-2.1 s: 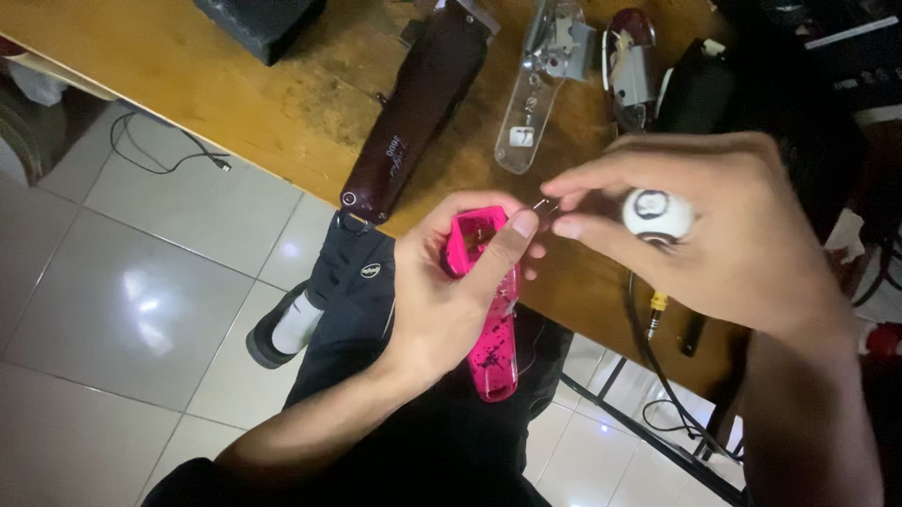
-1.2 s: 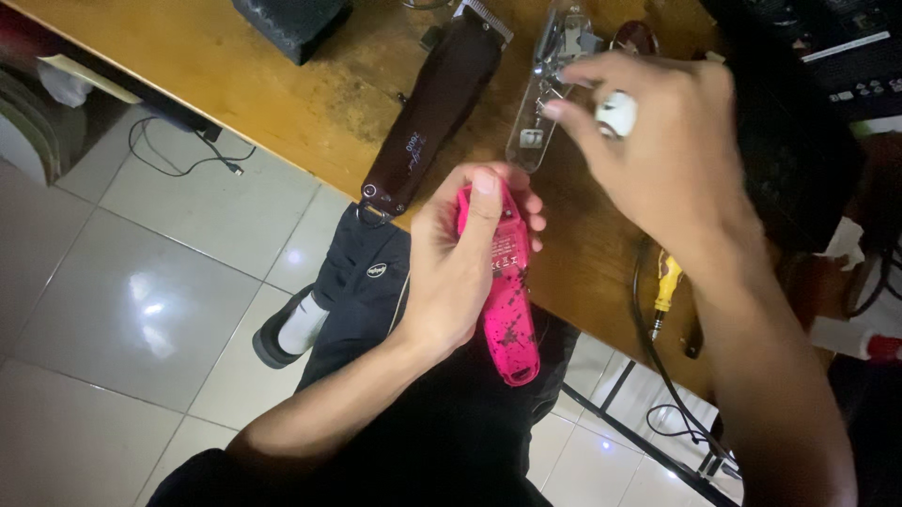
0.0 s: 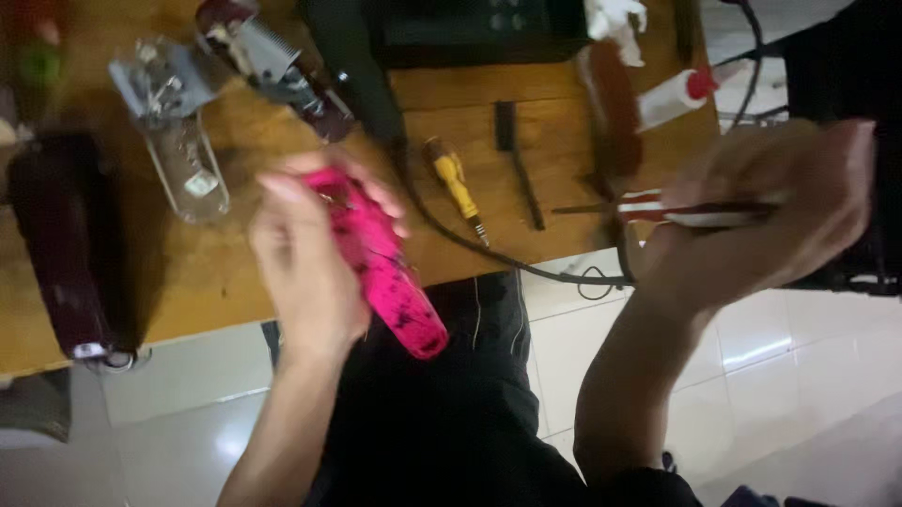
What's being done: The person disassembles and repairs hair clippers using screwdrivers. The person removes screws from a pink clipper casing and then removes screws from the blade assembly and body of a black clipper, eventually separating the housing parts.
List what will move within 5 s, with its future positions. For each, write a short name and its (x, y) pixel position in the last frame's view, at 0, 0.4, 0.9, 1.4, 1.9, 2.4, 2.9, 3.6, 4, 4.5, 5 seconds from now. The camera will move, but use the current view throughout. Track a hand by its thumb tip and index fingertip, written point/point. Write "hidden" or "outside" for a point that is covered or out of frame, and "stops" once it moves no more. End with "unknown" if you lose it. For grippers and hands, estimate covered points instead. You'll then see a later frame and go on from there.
pink speckled clipper casing: (378, 263) (458, 245) (459, 258) (434, 286) (383, 291) (540, 379) (554, 390) (589, 370) (584, 370) (504, 326) (511, 333)
red and white handled screwdriver: (662, 210) (695, 188) (645, 220) (702, 419) (559, 400) (625, 425) (627, 454) (766, 493) (893, 489) outside (890, 424)
left hand: (276, 180)/(347, 183) (411, 153)/(445, 167) (435, 157)/(463, 183) (356, 174)/(411, 192) (370, 196)/(396, 195) (541, 327)/(544, 283) (572, 371)/(592, 303) (594, 345)/(602, 309) (592, 350)/(595, 300) (502, 317)/(503, 252) (513, 322)/(525, 282)
right hand: (851, 170)/(741, 179) (820, 175)/(761, 204) (708, 274)/(667, 289) (649, 379)/(631, 356) (535, 394)/(518, 376) (563, 417)/(585, 406) (568, 415)/(580, 415) outside outside outside outside/(825, 359)

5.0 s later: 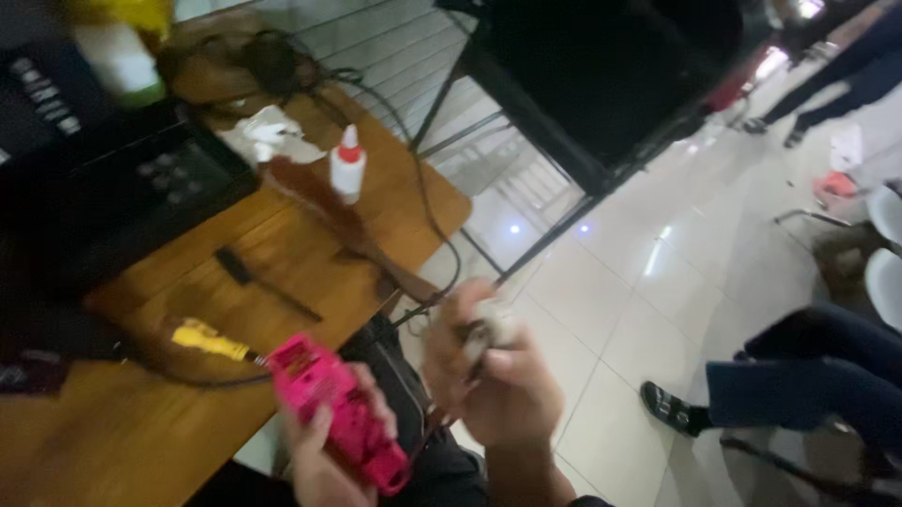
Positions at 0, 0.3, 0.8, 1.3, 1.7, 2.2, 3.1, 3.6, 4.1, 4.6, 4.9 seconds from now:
pink speckled clipper casing: (342, 414) (377, 401) (374, 397) (229, 464) (98, 487) (141, 436) (190, 444) (267, 444) (218, 413) (102, 453) (73, 446)
red and white handled screwdriver: (476, 352) (502, 389) (515, 360) (548, 289) (370, 261) (357, 260) stops
left hand: (331, 406)/(341, 364) (350, 376)/(381, 351) (345, 378)/(372, 340) (177, 483)/(213, 408) (21, 499)/(45, 441) (51, 461)/(96, 402) (71, 482)/(189, 427) outside/(215, 460) outside outside outside
right hand: (506, 355)/(468, 321) (622, 306)/(556, 363) (610, 318)/(569, 306) (576, 288)/(581, 269) (363, 293)/(395, 279) (350, 300)/(354, 280) outside outside/(304, 432) (229, 479)/(246, 442) outside/(133, 441) (74, 505)/(119, 454)

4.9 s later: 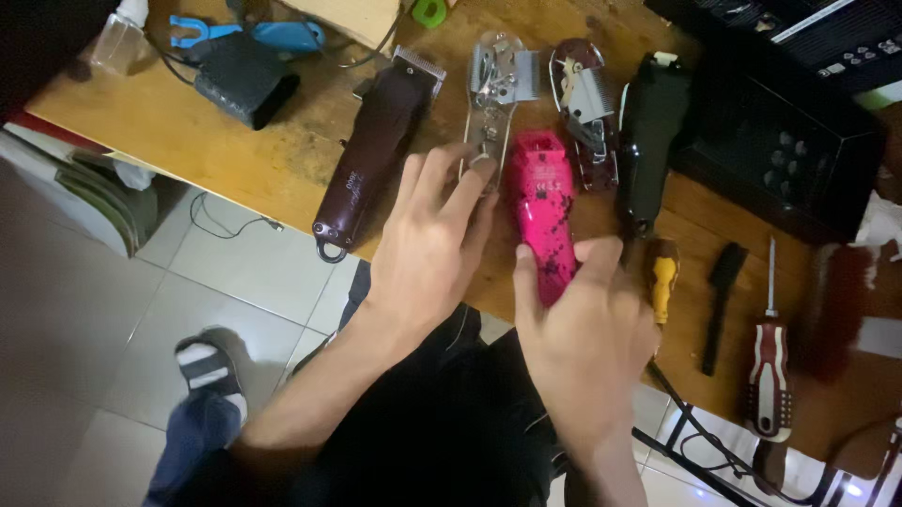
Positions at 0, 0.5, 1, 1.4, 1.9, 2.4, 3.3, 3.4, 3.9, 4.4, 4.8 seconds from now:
pink speckled clipper casing: (544, 214) (545, 163) (538, 155) (543, 143) (533, 129) (542, 121) stops
red and white handled screwdriver: (769, 355) (769, 355) (769, 355) (769, 355) (769, 355) (769, 355) (769, 355) (769, 355) (768, 377) outside hidden
maroon and black hair clipper: (376, 151) (376, 151) (376, 151) (376, 151) (376, 151) (376, 151) (339, 173) (313, 189) outside outside hidden
left hand: (488, 200)/(491, 166) (485, 202)/(484, 154) (478, 188)/(471, 149) (474, 188)/(468, 142) (475, 189)/(466, 135) (484, 201)/(466, 134) (368, 241)/(334, 195) (417, 276)/(388, 223) unknown
right hand: (526, 251)/(574, 263) (517, 200)/(571, 206) (507, 198)/(562, 199) (509, 180)/(564, 188) (499, 161)/(549, 172) (488, 215)/(543, 160) (583, 419)/(598, 417) (609, 434)/(629, 433) (761, 364)/(797, 361) outside unknown

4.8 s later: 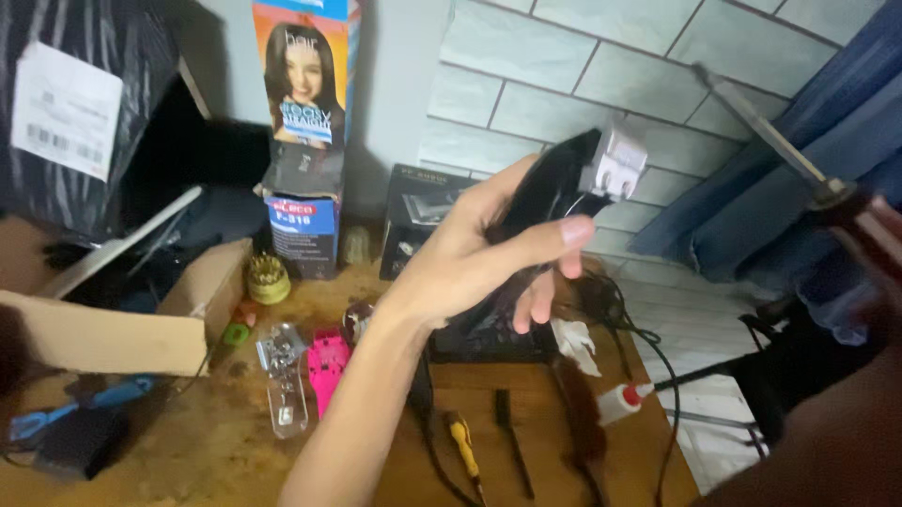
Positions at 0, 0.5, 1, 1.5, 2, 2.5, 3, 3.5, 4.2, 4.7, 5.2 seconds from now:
red and white handled screwdriver: (839, 204) (795, 227) (785, 277) (720, 254) (712, 263) (711, 245) (719, 221) (713, 225) (719, 207) (735, 189) (727, 171)
maroon and black hair clipper: (550, 218) (524, 202) (546, 232) (542, 225) (536, 221) (542, 220) (541, 223) (536, 231) (546, 232) (549, 225) (543, 220)
left hand: (584, 222)/(593, 175) (554, 139)/(569, 140) (611, 207)/(599, 198) (596, 196)/(595, 191) (591, 190)/(592, 187) (595, 199)/(588, 188) (596, 196)/(590, 189) (596, 210)/(578, 194) (606, 215)/(591, 199) (611, 204)/(595, 184) (598, 196)/(576, 172)
right hand: (879, 322)/(851, 295) outside/(879, 290) outside/(849, 293) (891, 284)/(824, 311) (850, 286)/(807, 321) (852, 269)/(813, 311) (826, 246)/(794, 286) (830, 248)/(800, 282) (809, 236)/(791, 257) (795, 230)/(788, 239) (783, 229)/(782, 226)

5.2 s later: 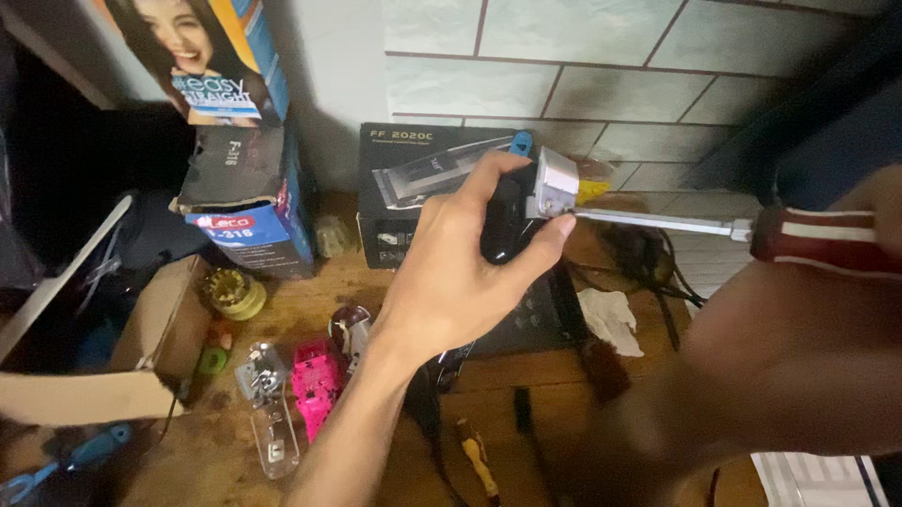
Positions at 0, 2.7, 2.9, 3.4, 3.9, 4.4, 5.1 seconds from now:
red and white handled screwdriver: (782, 235) (519, 419) stops
maroon and black hair clipper: (496, 253) (473, 280) (460, 288) (430, 279) (453, 280) (461, 325) (469, 337)
yellow handled screwdriver: (476, 458) hidden hidden hidden (691, 350) (631, 334) (634, 359)
left hand: (567, 227)/(538, 180) (344, 200)/(374, 208) (315, 208)/(355, 211) (331, 177)/(416, 200) (446, 180)/(512, 224) (501, 266)/(542, 239) (524, 280)/(536, 234)
right hand: (884, 304)/(883, 288) (758, 368)/(764, 359) (662, 371)/(668, 366) (672, 326)/(677, 334) (823, 383)/(780, 389) (811, 431)/(757, 422) (898, 450)/(803, 456)

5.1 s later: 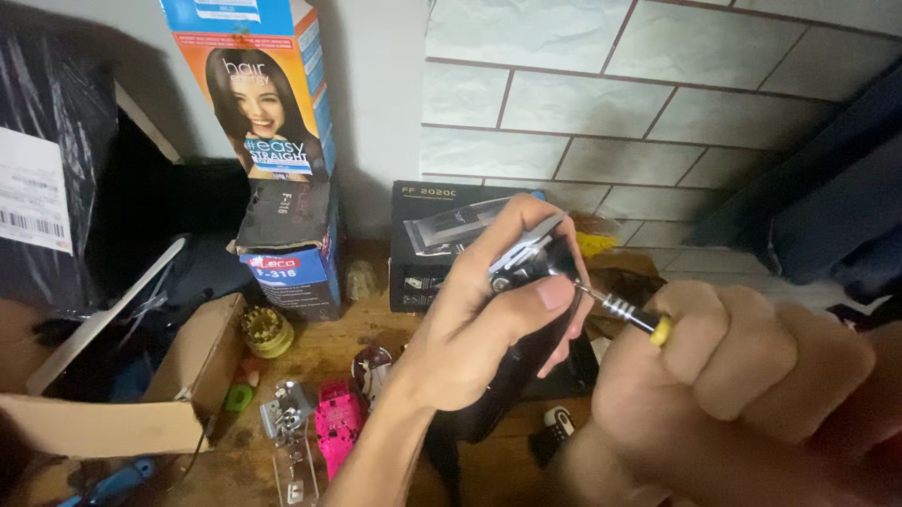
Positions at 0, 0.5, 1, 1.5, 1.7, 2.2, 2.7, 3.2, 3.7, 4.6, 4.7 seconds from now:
maroon and black hair clipper: (517, 338) (536, 340) (553, 336) (559, 336) (553, 326) (544, 318) (554, 320) (550, 320) (560, 323) (538, 321) (538, 314)
yellow handled screwdriver: (662, 331) (699, 317) (711, 300) (736, 267) (686, 269) (765, 284) (771, 259) (740, 282) (763, 282) (697, 229) (706, 226)
left hand: (565, 287)/(571, 254) (581, 281)/(596, 251) (587, 261)/(601, 246) (598, 257)/(600, 239) (580, 249)/(586, 236) (552, 230)/(576, 227) (558, 232)/(580, 230) (556, 233)/(577, 233) (576, 236)/(600, 216) (529, 236)/(543, 223) (531, 236)/(544, 224)
right hand: (890, 424)/(817, 446) outside/(857, 405) outside/(887, 368) (878, 307)/(793, 312) (881, 320)/(797, 334) outside/(791, 302) outside/(818, 294) outside/(828, 294) outside/(812, 272) outside/(788, 193) outside/(814, 194)

